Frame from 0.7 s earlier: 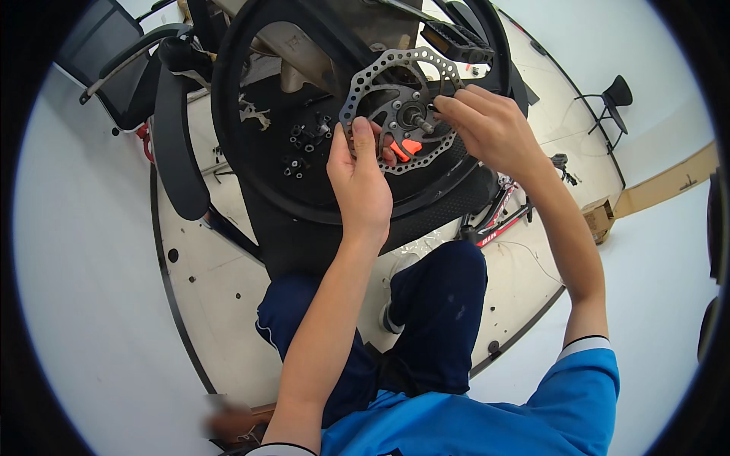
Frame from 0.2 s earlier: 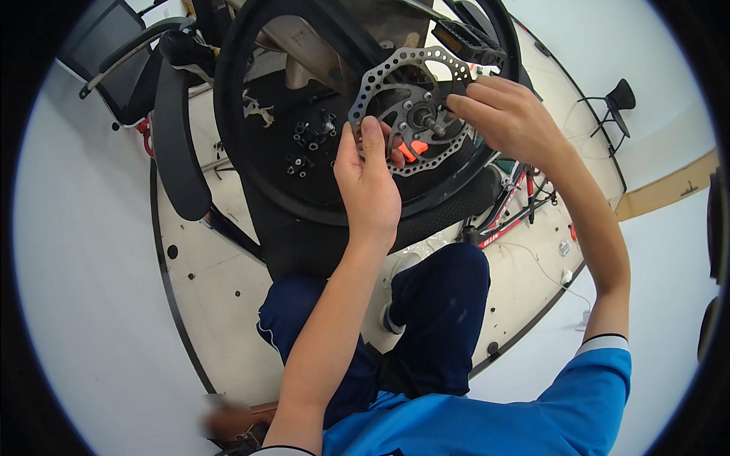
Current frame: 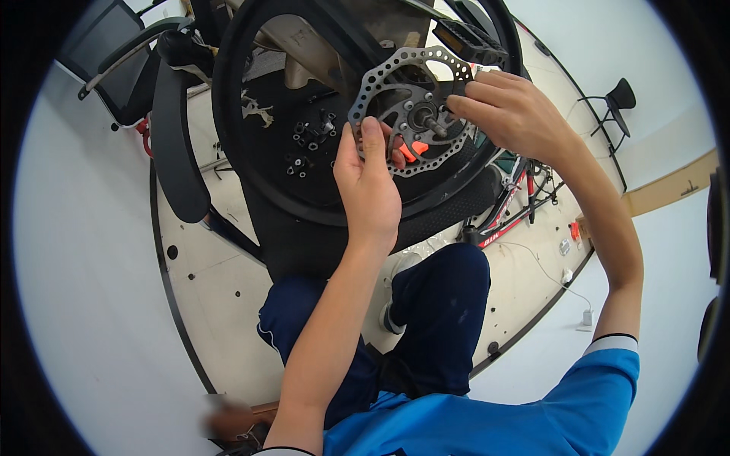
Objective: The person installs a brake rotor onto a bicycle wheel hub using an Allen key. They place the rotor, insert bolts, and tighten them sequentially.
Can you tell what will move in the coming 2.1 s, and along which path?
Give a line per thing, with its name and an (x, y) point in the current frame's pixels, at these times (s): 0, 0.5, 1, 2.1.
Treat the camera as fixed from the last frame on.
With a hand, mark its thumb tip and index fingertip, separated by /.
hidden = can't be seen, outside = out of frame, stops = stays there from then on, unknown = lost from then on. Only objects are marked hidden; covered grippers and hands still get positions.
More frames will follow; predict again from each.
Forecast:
small metal Allen key: (446, 106) (445, 110) (446, 109) (506, 132)
right hand: (474, 116)/(458, 105) (470, 106)/(458, 101) (466, 117)/(453, 105) (497, 133)/(481, 138)

